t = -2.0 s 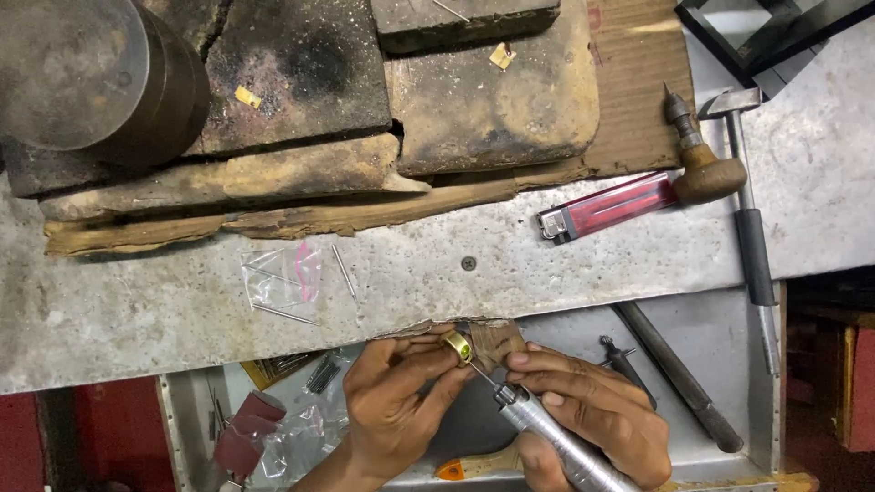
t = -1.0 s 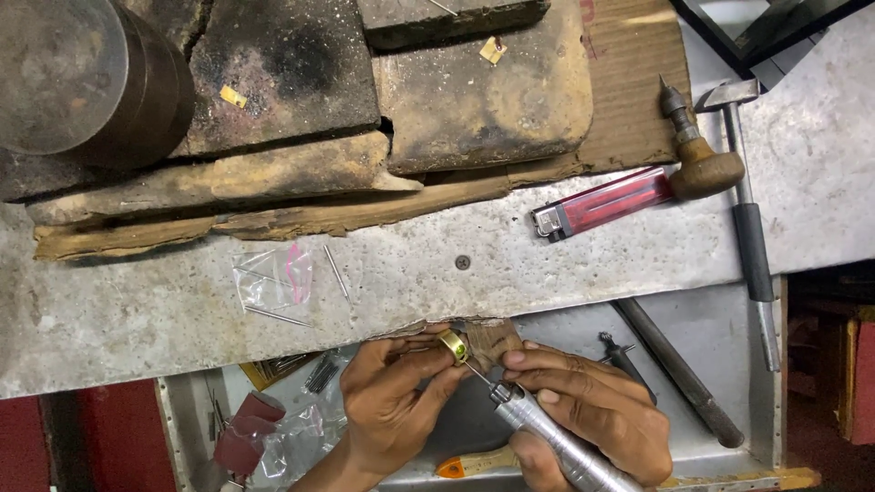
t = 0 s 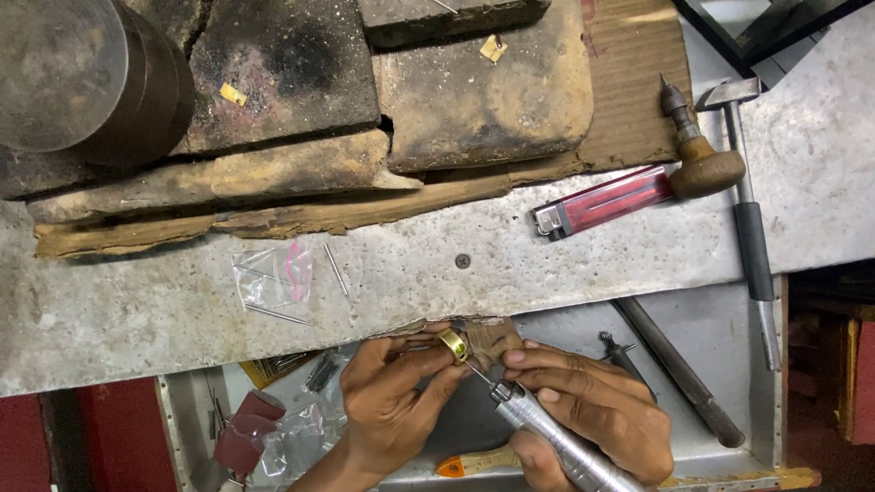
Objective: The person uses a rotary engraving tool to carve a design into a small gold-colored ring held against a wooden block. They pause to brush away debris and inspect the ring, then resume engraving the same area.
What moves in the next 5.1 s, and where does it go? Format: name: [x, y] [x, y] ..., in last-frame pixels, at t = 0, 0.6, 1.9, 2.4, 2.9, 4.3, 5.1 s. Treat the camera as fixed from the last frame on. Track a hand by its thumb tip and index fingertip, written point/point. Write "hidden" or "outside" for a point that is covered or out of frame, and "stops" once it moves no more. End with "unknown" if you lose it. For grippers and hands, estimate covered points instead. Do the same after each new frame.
gold ring: [454, 343] [455, 343] [455, 344] [456, 344] [456, 343] [455, 349] [435, 363]
left hand: [458, 366]/[448, 349] [460, 366]/[447, 350] [460, 364]/[449, 348] [461, 364]/[451, 347] [461, 363]/[452, 350] [470, 381]/[450, 345] [422, 353]/[437, 326]

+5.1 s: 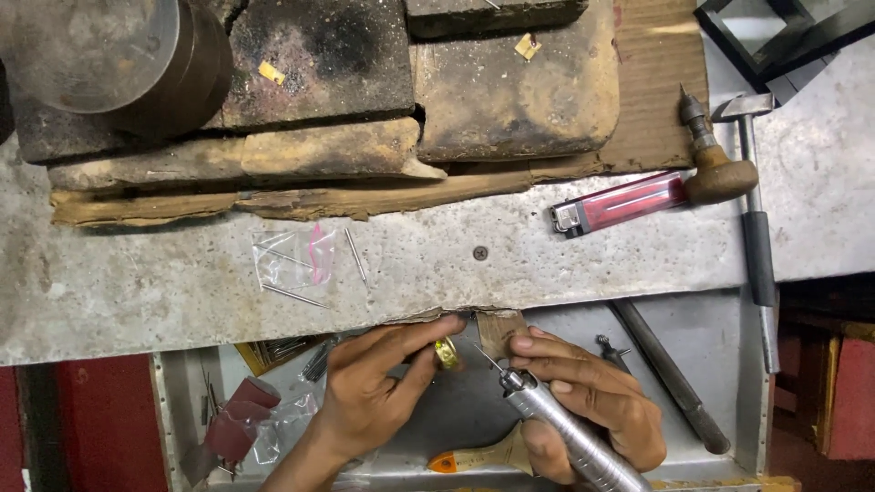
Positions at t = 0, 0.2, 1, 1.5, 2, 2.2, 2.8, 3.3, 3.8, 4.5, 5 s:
gold ring: [446, 354] [444, 345] [465, 330] stops
left hand: [432, 344]/[450, 318] [447, 377]/[450, 320] [470, 354]/[460, 337] stops
right hand: [534, 429]/[556, 382] [539, 433]/[558, 386] [526, 428]/[549, 384] [514, 425]/[544, 387] [513, 424]/[545, 389] [512, 421]/[545, 388] [513, 424]/[545, 388] stops

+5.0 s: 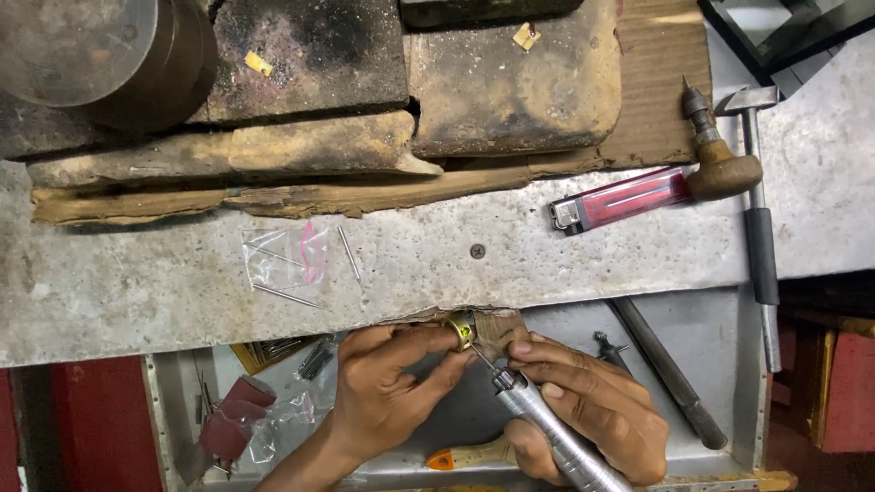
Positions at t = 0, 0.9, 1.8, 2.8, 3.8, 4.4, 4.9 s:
right hand: [509, 430]/[543, 391] [537, 431]/[552, 388] [522, 429]/[551, 391] stops

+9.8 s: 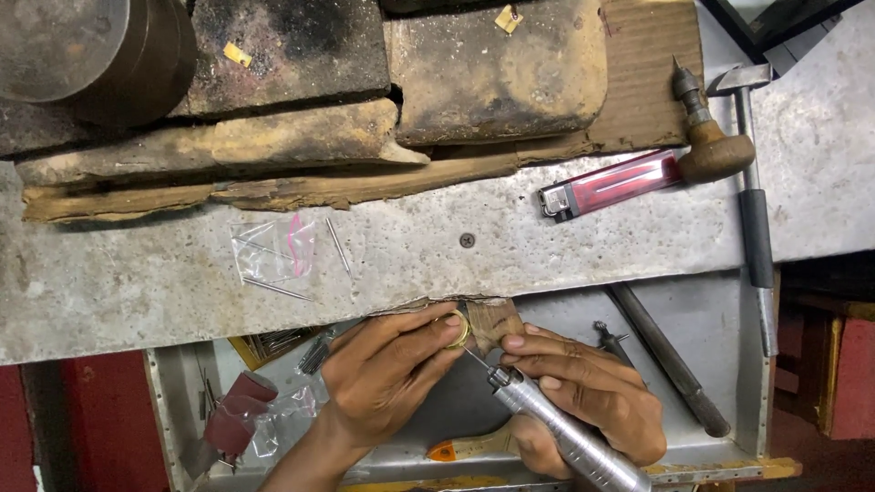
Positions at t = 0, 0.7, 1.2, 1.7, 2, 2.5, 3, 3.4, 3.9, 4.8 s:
right hand: [517, 430]/[543, 379] [521, 427]/[542, 379] [521, 425]/[544, 381] [524, 427]/[546, 380] [524, 427]/[547, 377] [524, 425]/[547, 379] [520, 427]/[544, 379] [540, 429]/[557, 382] [522, 432]/[551, 385] [516, 428]/[547, 385]

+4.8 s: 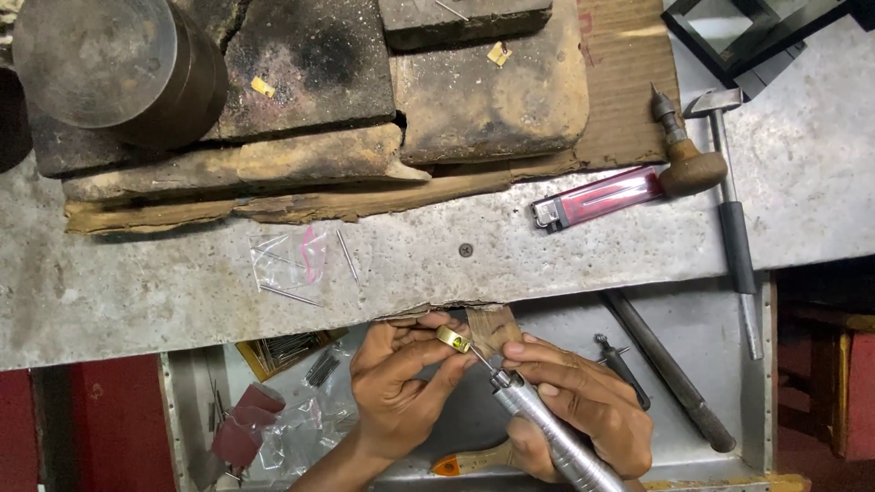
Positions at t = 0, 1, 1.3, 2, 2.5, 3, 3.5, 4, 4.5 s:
gold ring: [453, 339] [453, 339] [454, 339] [453, 340] [453, 339] [453, 340] [452, 341] [455, 377] [434, 430]
silver rotary engraving tool: [552, 429] [551, 428] [552, 428] [552, 429] [552, 429] [552, 430] [552, 430] [676, 467] [601, 356]
left hand: [467, 356]/[458, 340] [465, 357]/[459, 340] [465, 357]/[456, 341] [464, 356]/[457, 341] [466, 357]/[457, 341] [463, 357]/[455, 346] [464, 357]/[456, 346] [478, 387]/[460, 373] [441, 451]/[450, 436]
right hand: [511, 426]/[541, 386] [511, 428]/[529, 379] [513, 430]/[537, 383] [515, 425]/[535, 381] [514, 425]/[543, 383] [514, 427]/[542, 386] [514, 431]/[538, 388] [646, 440]/[651, 411] [599, 344]/[579, 355]

